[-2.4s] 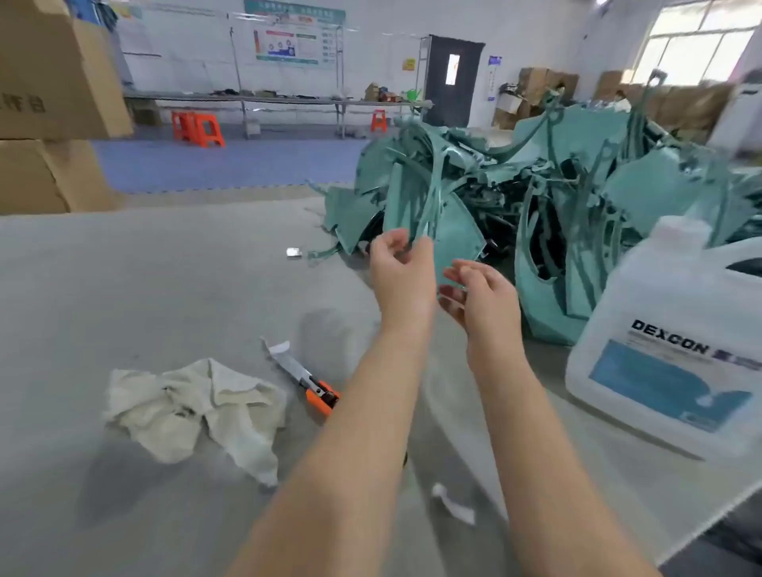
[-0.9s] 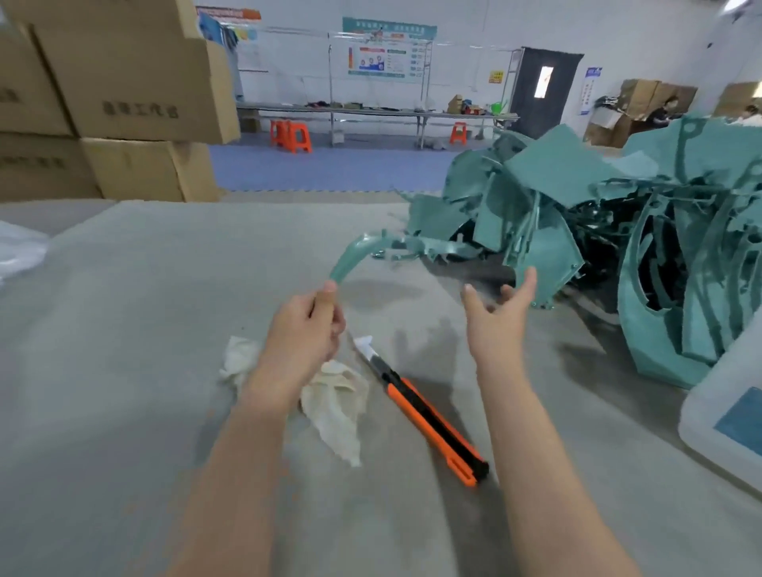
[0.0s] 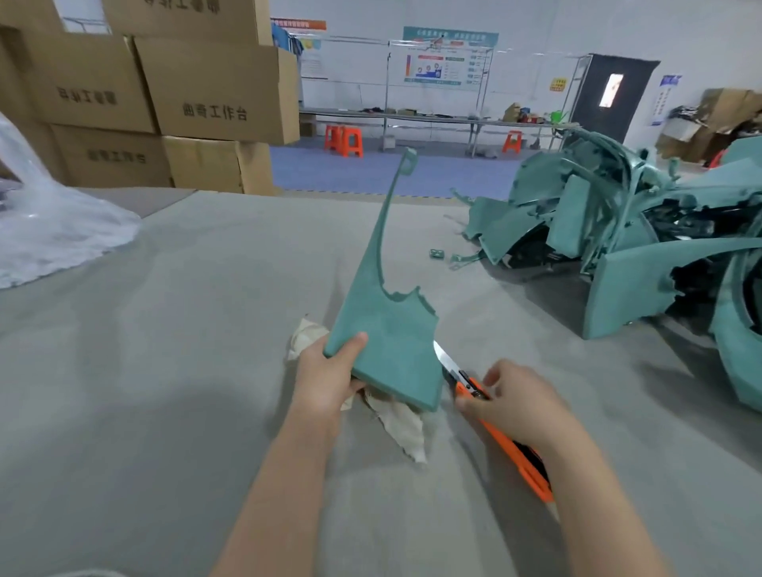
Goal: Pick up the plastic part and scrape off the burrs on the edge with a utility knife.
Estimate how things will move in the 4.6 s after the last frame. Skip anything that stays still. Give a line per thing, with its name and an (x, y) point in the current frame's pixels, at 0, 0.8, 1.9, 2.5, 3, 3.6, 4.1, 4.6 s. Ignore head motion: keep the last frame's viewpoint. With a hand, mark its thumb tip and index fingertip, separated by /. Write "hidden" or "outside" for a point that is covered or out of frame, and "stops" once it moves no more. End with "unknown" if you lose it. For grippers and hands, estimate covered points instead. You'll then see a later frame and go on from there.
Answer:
orange and black utility knife: (498, 426) (486, 345) (497, 355) (482, 392) (452, 384) (429, 387) (433, 399) (431, 401)
left hand: (362, 335)/(362, 332) (354, 310)/(349, 321) (357, 323)/(338, 330) (339, 325)/(323, 329) (350, 323)/(332, 332) (347, 318)/(329, 329) stops
right hand: (456, 396)/(485, 388) (473, 320)/(483, 316) (477, 310)/(480, 326) (472, 344)/(475, 336) (434, 342)/(436, 329) (403, 343)/(399, 323) stops

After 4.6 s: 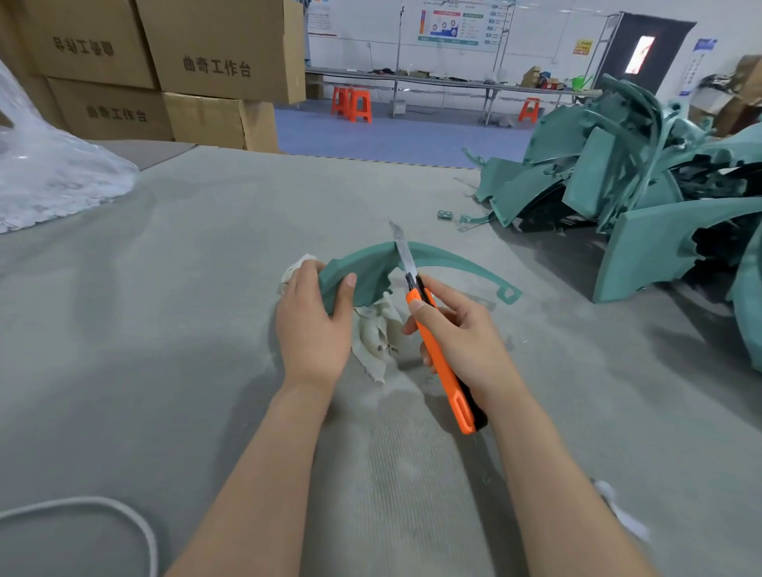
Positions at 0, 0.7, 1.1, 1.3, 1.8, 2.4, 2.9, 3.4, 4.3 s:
curved green plastic part: (379, 263) (382, 265) (379, 263) (379, 262) (379, 265) (391, 263) (393, 251) (396, 269) (397, 261)
orange and black utility knife: (437, 339) (438, 338) (435, 337) (436, 338) (437, 340) (470, 326) (408, 312) (444, 312) (430, 314)
left hand: (345, 270)/(329, 277) (348, 271)/(334, 276) (347, 270)/(335, 274) (347, 270)/(333, 275) (346, 271)/(332, 278) (357, 275)/(352, 278) (350, 275)/(354, 276) (362, 280)/(356, 286) (356, 277)/(353, 285)
right hand: (409, 298)/(406, 275) (414, 297)/(410, 277) (410, 298)/(408, 271) (412, 298)/(409, 271) (411, 297)/(410, 271) (446, 281)/(448, 287) (394, 300)/(381, 272) (426, 297)/(419, 275) (406, 295)/(400, 293)

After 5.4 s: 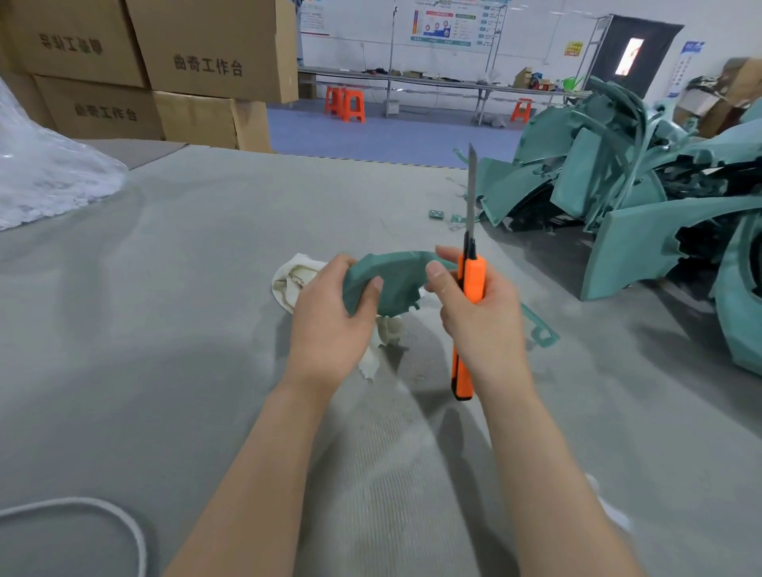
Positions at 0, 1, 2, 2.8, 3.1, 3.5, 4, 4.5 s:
curved green plastic part: (399, 280) (397, 280) (392, 241) (408, 279) (407, 288) (406, 288) (412, 286) (406, 268)
orange and black utility knife: (469, 292) (478, 307) (479, 335) (467, 352) (434, 357) (434, 359) (407, 369) (444, 358)
left hand: (375, 274)/(371, 279) (360, 267)/(315, 241) (352, 272)/(358, 274) (368, 296)/(377, 296) (374, 300)/(383, 299) (372, 299)/(381, 299) (361, 307)/(377, 302) (369, 288)/(377, 286)
right hand: (434, 260)/(435, 250) (447, 268)/(444, 288) (481, 265)/(469, 300) (473, 283)/(451, 313) (431, 285)/(418, 320) (425, 286)/(416, 323) (383, 293)/(379, 330) (428, 283)/(424, 323)

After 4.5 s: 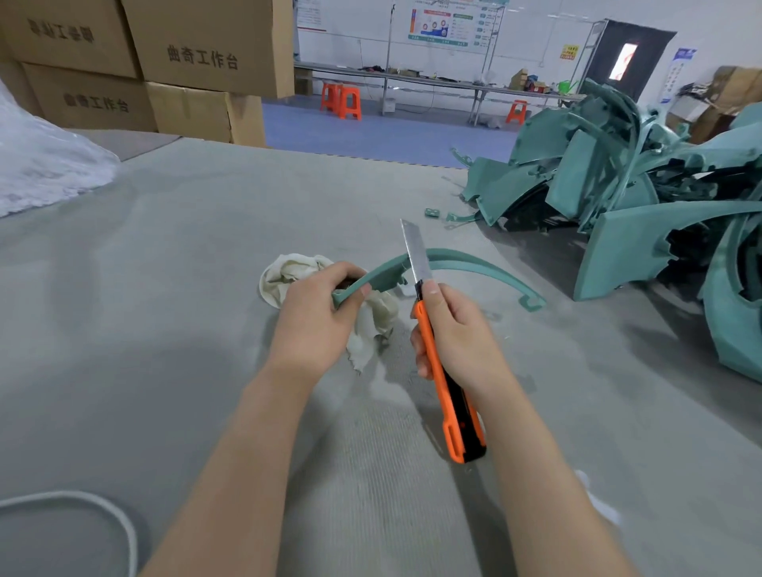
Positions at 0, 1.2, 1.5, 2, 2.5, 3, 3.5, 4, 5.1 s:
curved green plastic part: (402, 264) (401, 281) (399, 281) (415, 281) (417, 282) (414, 281) (425, 283) (408, 280) (403, 252)
orange and black utility knife: (439, 355) (441, 360) (439, 360) (428, 359) (437, 366) (417, 367) (398, 331) (450, 330) (407, 312)
left hand: (365, 284)/(373, 282) (367, 294)/(375, 293) (366, 293)/(374, 294) (371, 297)/(378, 294) (369, 297)/(377, 295) (362, 301)/(371, 299) (348, 312)/(377, 302) (374, 294)/(382, 292) (351, 286)/(363, 284)
right hand: (425, 280)/(419, 320) (426, 283)/(420, 324) (426, 284)/(417, 325) (408, 285)/(401, 325) (412, 293)/(407, 333) (385, 289)/(385, 333) (352, 310)/(357, 304) (427, 265)/(429, 286) (375, 294)/(392, 317)

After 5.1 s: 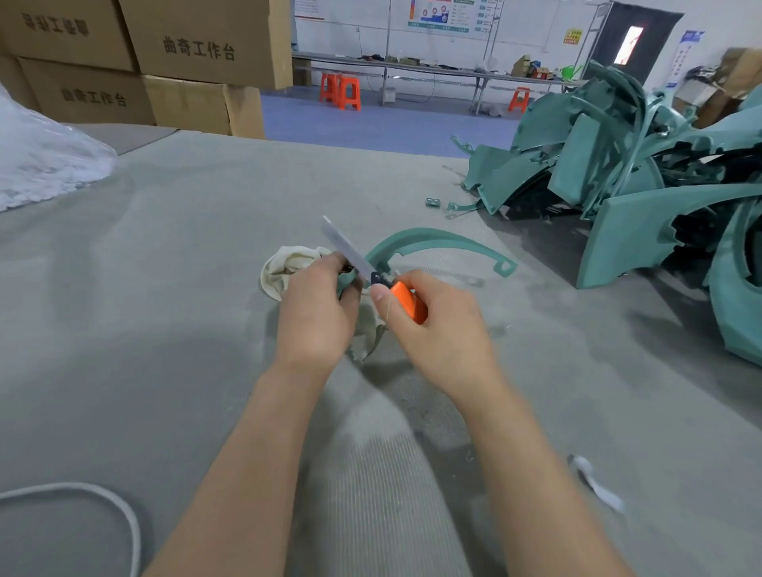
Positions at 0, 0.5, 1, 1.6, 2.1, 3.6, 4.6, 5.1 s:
curved green plastic part: (402, 242) (417, 260) (417, 263) (416, 262) (419, 262) (419, 263) (419, 266) (403, 247)
orange and black utility knife: (407, 302) (438, 297) (465, 301) (438, 300) (446, 300) (443, 299) (491, 309) (515, 321)
left hand: (350, 276)/(362, 275) (369, 281)/(377, 282) (370, 286)/(380, 291) (369, 285)/(376, 286) (372, 285)/(376, 285) (371, 287)/(375, 286) (370, 289)/(376, 288) (353, 274)/(361, 275)
right hand: (374, 284)/(392, 307) (415, 277)/(440, 315) (446, 281)/(460, 318) (412, 279)/(443, 323) (418, 279)/(439, 325) (416, 280)/(445, 319) (473, 288)/(483, 325) (524, 279)/(504, 289)

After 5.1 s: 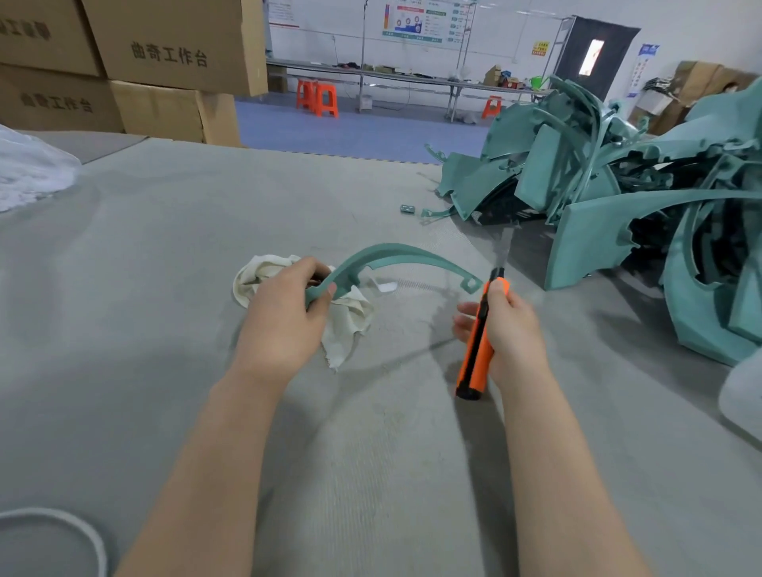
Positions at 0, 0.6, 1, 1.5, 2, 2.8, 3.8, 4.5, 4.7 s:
curved green plastic part: (375, 255) (378, 266) (378, 270) (374, 271) (386, 267) (378, 269) (382, 268) (392, 286) (392, 286)
orange and black utility knife: (486, 324) (463, 341) (446, 339) (417, 339) (416, 342) (438, 338) (392, 358) (397, 336) (397, 341)
left hand: (327, 282)/(334, 283) (333, 287)/(336, 291) (334, 287)/(338, 292) (336, 288)/(340, 291) (335, 287)/(339, 289) (334, 290)/(340, 294) (330, 294)/(334, 283) (364, 276)/(366, 278) (364, 275)/(367, 287)
right hand: (493, 282)/(475, 293) (470, 302)/(447, 320) (442, 297)/(420, 311) (407, 289)/(386, 303) (400, 291)/(383, 310) (431, 289)/(409, 308) (369, 304)/(351, 334) (380, 285)/(366, 318) (378, 290)/(368, 325)

